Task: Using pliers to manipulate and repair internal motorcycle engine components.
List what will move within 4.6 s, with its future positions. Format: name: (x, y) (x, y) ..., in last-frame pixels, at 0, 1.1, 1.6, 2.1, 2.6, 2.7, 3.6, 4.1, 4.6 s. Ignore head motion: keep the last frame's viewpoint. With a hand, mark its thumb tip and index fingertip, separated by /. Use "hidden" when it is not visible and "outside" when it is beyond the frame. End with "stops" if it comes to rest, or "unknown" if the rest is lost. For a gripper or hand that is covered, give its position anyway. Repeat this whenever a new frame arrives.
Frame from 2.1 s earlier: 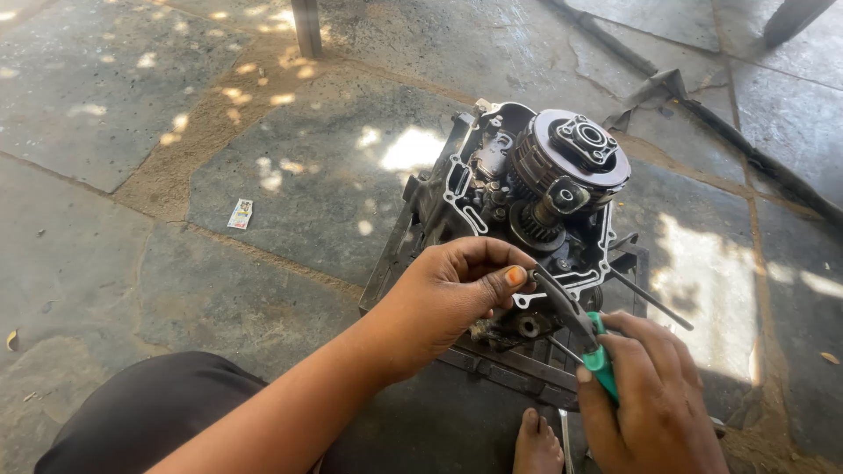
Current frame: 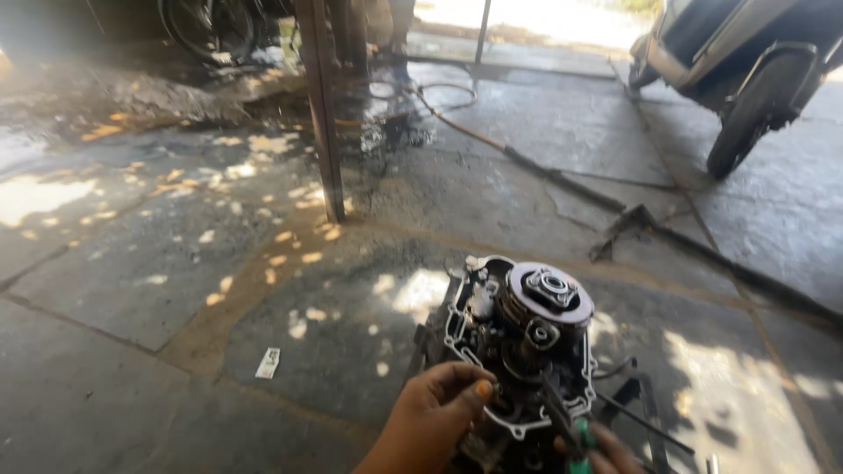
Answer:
green-handled needle-nose pliers: hidden (566, 453) (566, 457) (565, 453) (555, 418) (553, 416) (562, 418) (563, 398) (509, 408)
left hand: (487, 389)/(492, 387) (499, 396)/(509, 401) (497, 396)/(508, 403) (481, 379)/(494, 387) (456, 352)/(467, 360) (451, 352)/(462, 359) (436, 376)/(440, 379) stops

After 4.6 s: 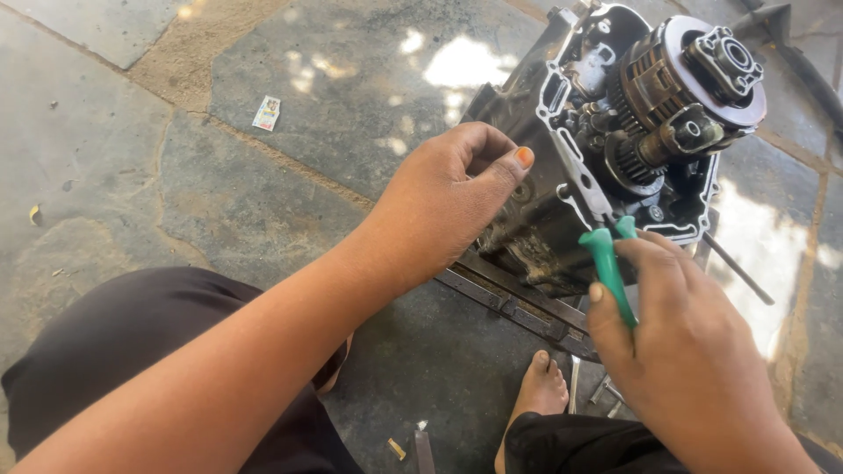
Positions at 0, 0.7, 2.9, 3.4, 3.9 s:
green-handled needle-nose pliers: (605, 224) (588, 213) hidden hidden (565, 305)
left hand: (529, 157)/(515, 163) (526, 160)/(515, 168) (531, 213)/(512, 195) (531, 217)/(525, 193) (537, 193)/(534, 182)
right hand: (604, 289)/(639, 246) (582, 273)/(603, 212) unknown

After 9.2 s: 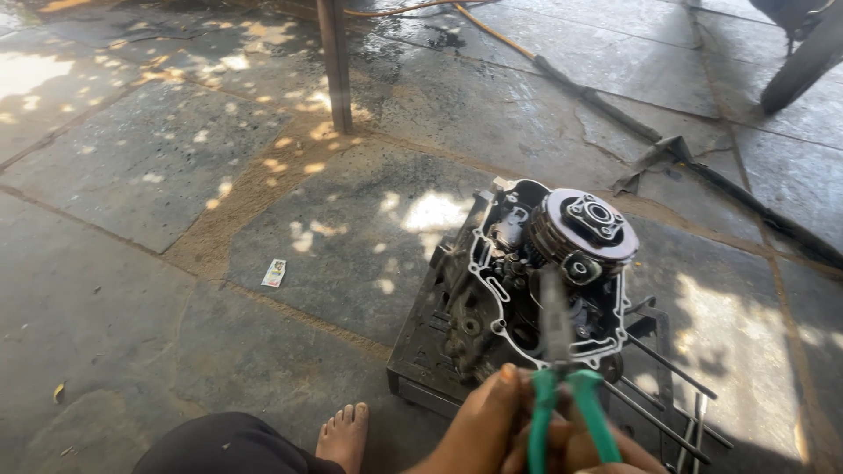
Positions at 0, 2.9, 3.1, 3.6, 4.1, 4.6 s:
green-handled needle-nose pliers: (560, 366) hidden (510, 315) (497, 370) (504, 364) (513, 364)
left hand: (453, 396)/(472, 407) (491, 317)/(473, 318) (483, 318)/(472, 316) (481, 405)/(465, 368) (489, 419)/(478, 377) (490, 353)/(506, 376)

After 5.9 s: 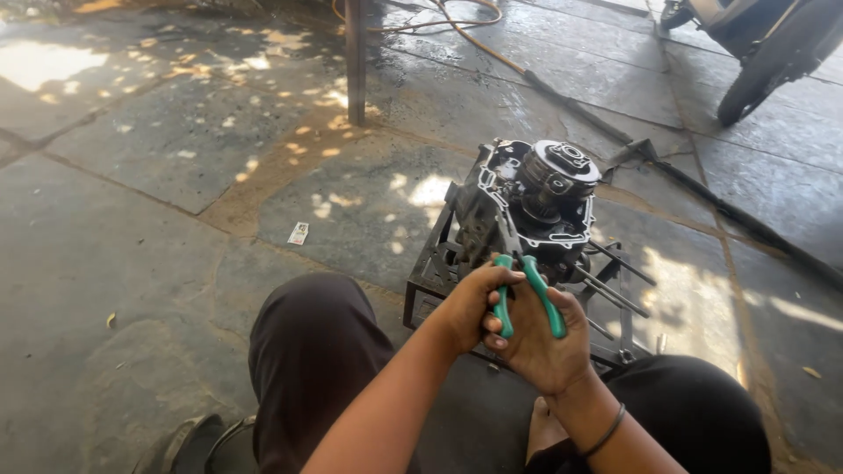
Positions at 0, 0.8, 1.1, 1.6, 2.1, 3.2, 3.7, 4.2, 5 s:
green-handled needle-nose pliers: (516, 259) (519, 253) (520, 253) (523, 249) (584, 232) (642, 292) (625, 289) (604, 289) (575, 266)
left hand: (519, 274)/(532, 276) (535, 258)/(530, 267) (534, 260)/(533, 270) (504, 237)/(503, 253) (425, 209)/(426, 213) (492, 220)/(492, 209) (491, 222)/(490, 216) (485, 219)/(492, 218) (478, 206)/(480, 202)
right hand: (552, 286)/(502, 271) (561, 275)/(505, 255) (555, 277)/(504, 256) (559, 277)/(517, 265) (636, 277)/(574, 249) (697, 331)/(624, 301) (687, 328)/(613, 300) (652, 329)/(589, 308) (563, 309)/(575, 273)

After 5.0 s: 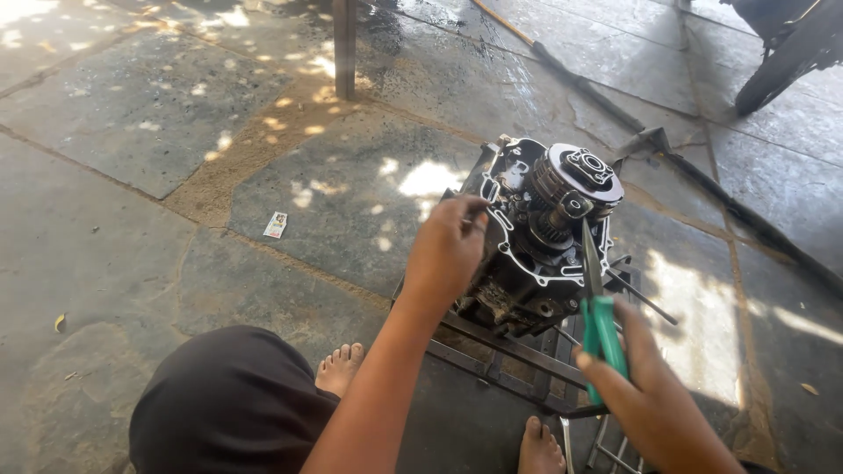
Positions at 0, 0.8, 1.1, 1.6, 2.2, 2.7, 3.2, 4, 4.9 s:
green-handled needle-nose pliers: (597, 303) (629, 236) (744, 208) (667, 252) (661, 276) (647, 275) (598, 274) (583, 245) (583, 238)
left hand: (488, 223)/(489, 216) (450, 201)/(453, 202) (520, 215)/(500, 197) (534, 186)/(517, 174) (554, 199)/(551, 194) (591, 209)/(576, 192) (588, 368)/(563, 292) (570, 295)/(564, 245) (543, 291)/(568, 242)
right hand: (580, 359)/(594, 307) (621, 288)/(637, 246) (767, 265)/(722, 281) (663, 287)/(677, 258) (639, 322)/(648, 290) (632, 341)/(649, 296) (627, 348)/(592, 324) (619, 305)/(565, 270) (601, 284)/(554, 253)

